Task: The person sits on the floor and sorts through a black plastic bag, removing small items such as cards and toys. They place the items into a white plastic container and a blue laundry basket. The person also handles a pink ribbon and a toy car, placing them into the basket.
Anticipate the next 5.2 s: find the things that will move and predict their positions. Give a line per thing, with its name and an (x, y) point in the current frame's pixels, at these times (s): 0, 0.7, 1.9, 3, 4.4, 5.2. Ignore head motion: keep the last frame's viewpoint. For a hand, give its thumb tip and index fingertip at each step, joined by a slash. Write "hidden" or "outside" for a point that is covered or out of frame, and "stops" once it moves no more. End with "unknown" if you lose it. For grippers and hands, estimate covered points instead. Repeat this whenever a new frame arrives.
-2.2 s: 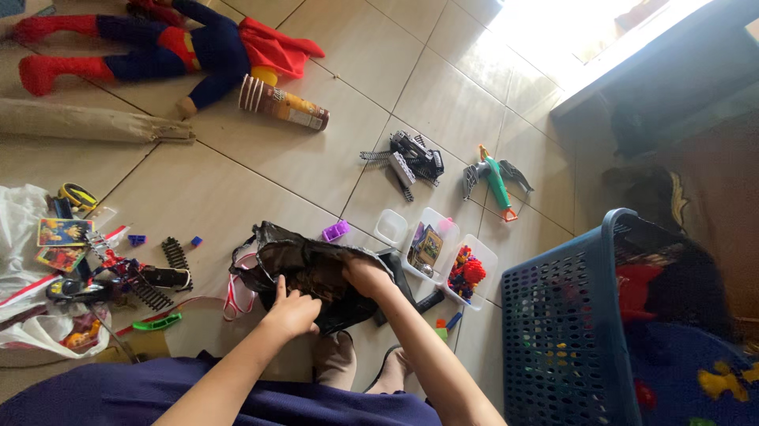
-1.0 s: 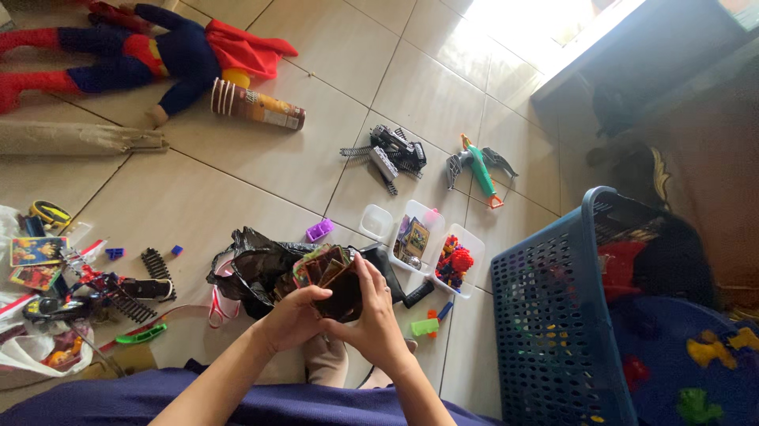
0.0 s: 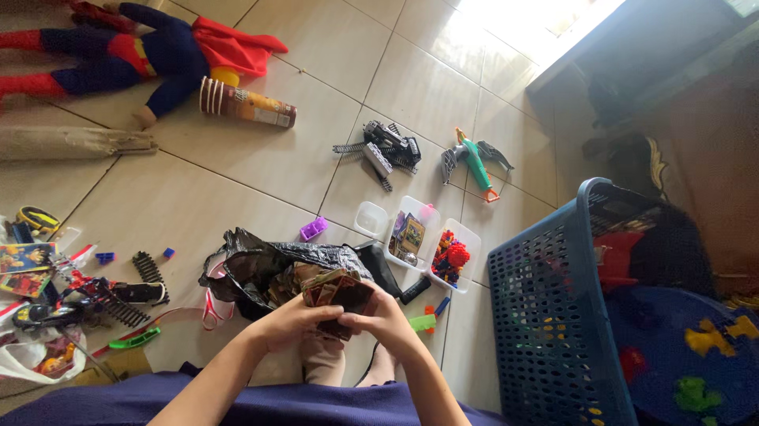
black plastic bag: (273, 270) (273, 270) (288, 275) stops
thick stack of dark cards: (338, 298) (418, 241) (407, 233) (407, 233) (407, 233) hidden
left hand: (338, 310)/(353, 297) (328, 294)/(336, 289) (318, 312)/(311, 296) (315, 342)/(308, 325) (306, 339)/(300, 321) (308, 343)/(302, 326)
right hand: (342, 319)/(345, 283) (425, 243)/(425, 240) (377, 250)/(380, 235) (322, 287)/(319, 264) (422, 239)/(425, 217) (409, 237)/(404, 231)

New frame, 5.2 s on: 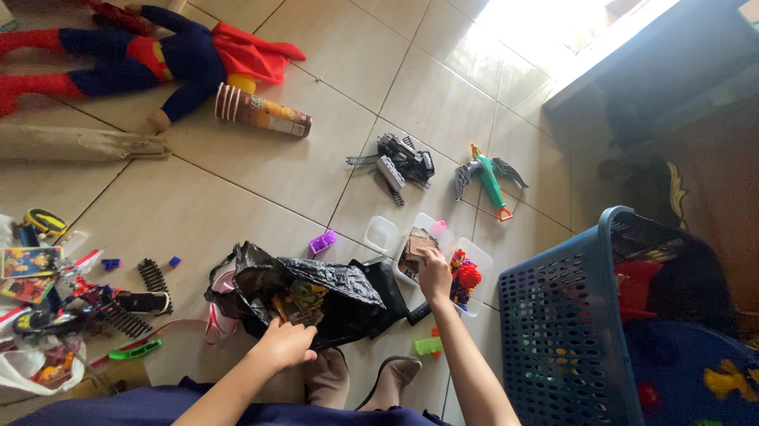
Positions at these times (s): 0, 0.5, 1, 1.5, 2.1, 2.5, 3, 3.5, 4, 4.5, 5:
stack of pale-backed cards: hidden hidden hidden (359, 279) (370, 287) (346, 297) (426, 249) (413, 253) (419, 243) stops
left hand: (312, 359)/(307, 340) (303, 358)/(304, 353) (300, 357)/(304, 352) (301, 353)/(300, 340) (314, 337)/(306, 325) (330, 293)/(350, 296) (331, 296)/(342, 295) (326, 321)/(321, 312) (302, 364)/(299, 365) stops
right hand: (422, 255)/(417, 249) (303, 329)/(295, 290) (308, 297)/(305, 268) (371, 288)/(363, 274) (382, 294)/(379, 280) (360, 304)/(355, 289) (433, 253)/(435, 240) (409, 257)/(418, 241) (289, 313)/(310, 291) (286, 320)/(290, 298) (333, 314)/(330, 310)

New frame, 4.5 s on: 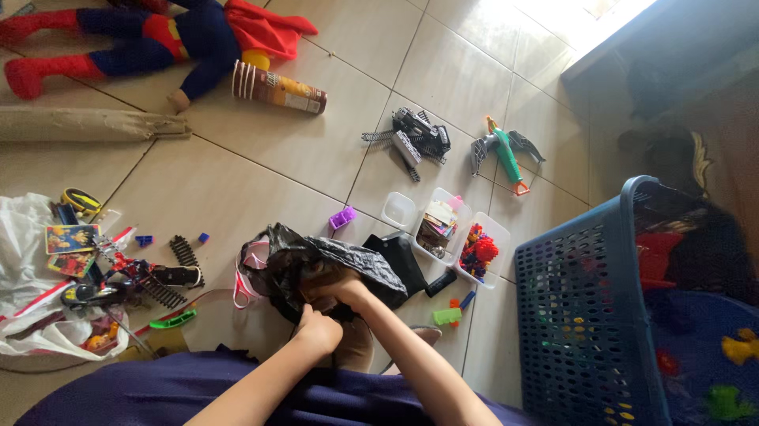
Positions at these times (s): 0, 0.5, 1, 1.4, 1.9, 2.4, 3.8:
stack of reddish-brown cards: hidden (356, 292) (464, 224) (450, 209) (441, 219) (443, 228) (438, 220)
left hand: (329, 335)/(327, 338) (326, 336)/(325, 339) (324, 340)/(323, 331) (323, 339)/(323, 324) (326, 338)/(325, 322) stops
right hand: (313, 292)/(315, 272) (357, 287)/(354, 283) (454, 228)/(453, 220) (442, 221)/(465, 200) (432, 236)/(440, 205) (462, 237)/(462, 224) (461, 237)/(476, 235)

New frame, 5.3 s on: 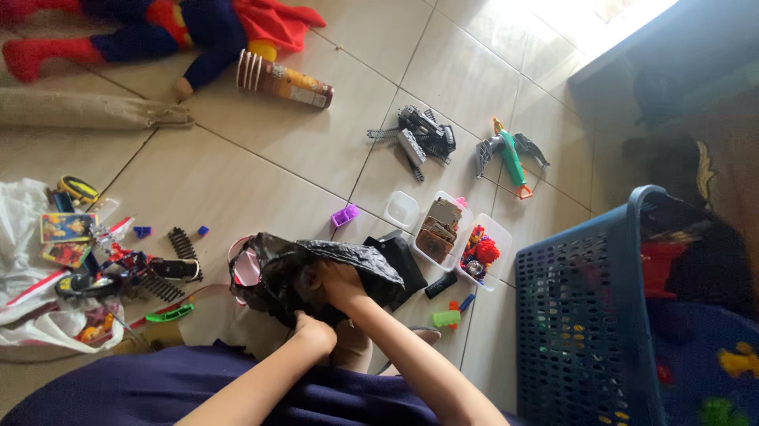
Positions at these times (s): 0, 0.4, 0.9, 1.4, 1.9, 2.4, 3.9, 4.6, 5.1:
black plastic bag: (314, 277) (321, 276) (316, 278) (316, 284) (314, 283) (315, 279) (386, 296) (524, 283) (519, 265)
cards with round emblem: hidden hidden (325, 275) (430, 242) (439, 237) (439, 236) (445, 242) stops
left hand: (324, 342)/(324, 336) (335, 338)/(332, 327) (327, 336)/(327, 334) (325, 335)/(324, 332) (324, 334)/(323, 333) (324, 330)/(324, 328) (360, 288)/(374, 281) (376, 294)/(382, 292) (367, 296)/(373, 292)
right hand: (313, 289)/(318, 269) (309, 293)/(329, 254) (328, 292)/(323, 265) (432, 271)/(433, 260) (445, 238)/(462, 214) (433, 240)/(444, 224) (402, 288)/(395, 262) (518, 301)/(524, 290) (499, 276)/(499, 265)

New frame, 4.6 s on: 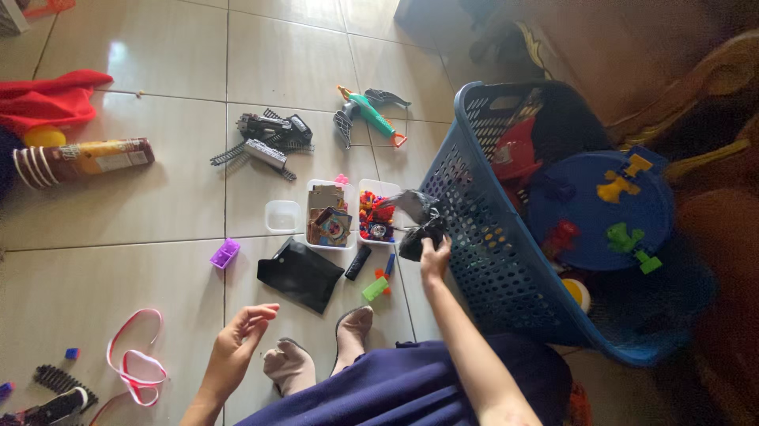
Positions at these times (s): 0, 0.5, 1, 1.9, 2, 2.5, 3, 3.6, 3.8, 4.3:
black plastic bag: (420, 227) (416, 212) (423, 215) (413, 231) stops
pink and white ribbon: (136, 359) (136, 359) (136, 359) (140, 338) (150, 342) (227, 375) (260, 330) (292, 299) (265, 318) (240, 392)
left hand: (265, 322)/(272, 316) (263, 327)/(271, 319) (261, 322)/(266, 315) (166, 349)/(153, 342) (193, 345)/(185, 338) (240, 360)/(249, 350) (236, 376)/(240, 341) (79, 375)/(105, 385) outside/(19, 399) (228, 386)/(227, 370)
right hand: (429, 243)/(431, 230) (409, 228)/(406, 218) (421, 239)/(411, 219) (303, 311)/(292, 304) (285, 327)/(273, 316) (228, 377)/(222, 364) (311, 284)/(301, 281) (457, 211)/(450, 221) (455, 217)/(444, 220) (240, 412)/(222, 383)

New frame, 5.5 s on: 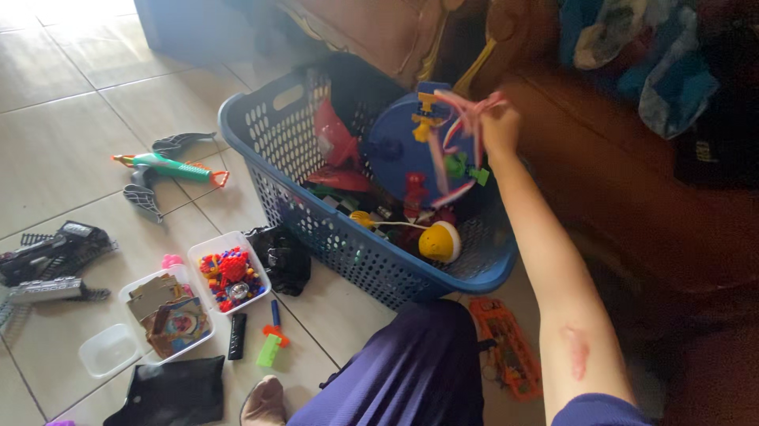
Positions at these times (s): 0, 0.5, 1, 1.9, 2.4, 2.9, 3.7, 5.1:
right hand: (477, 101)/(483, 96) (403, 172)/(394, 159) (295, 244)/(276, 239) outside outside outside outside (122, 410)/(121, 398)

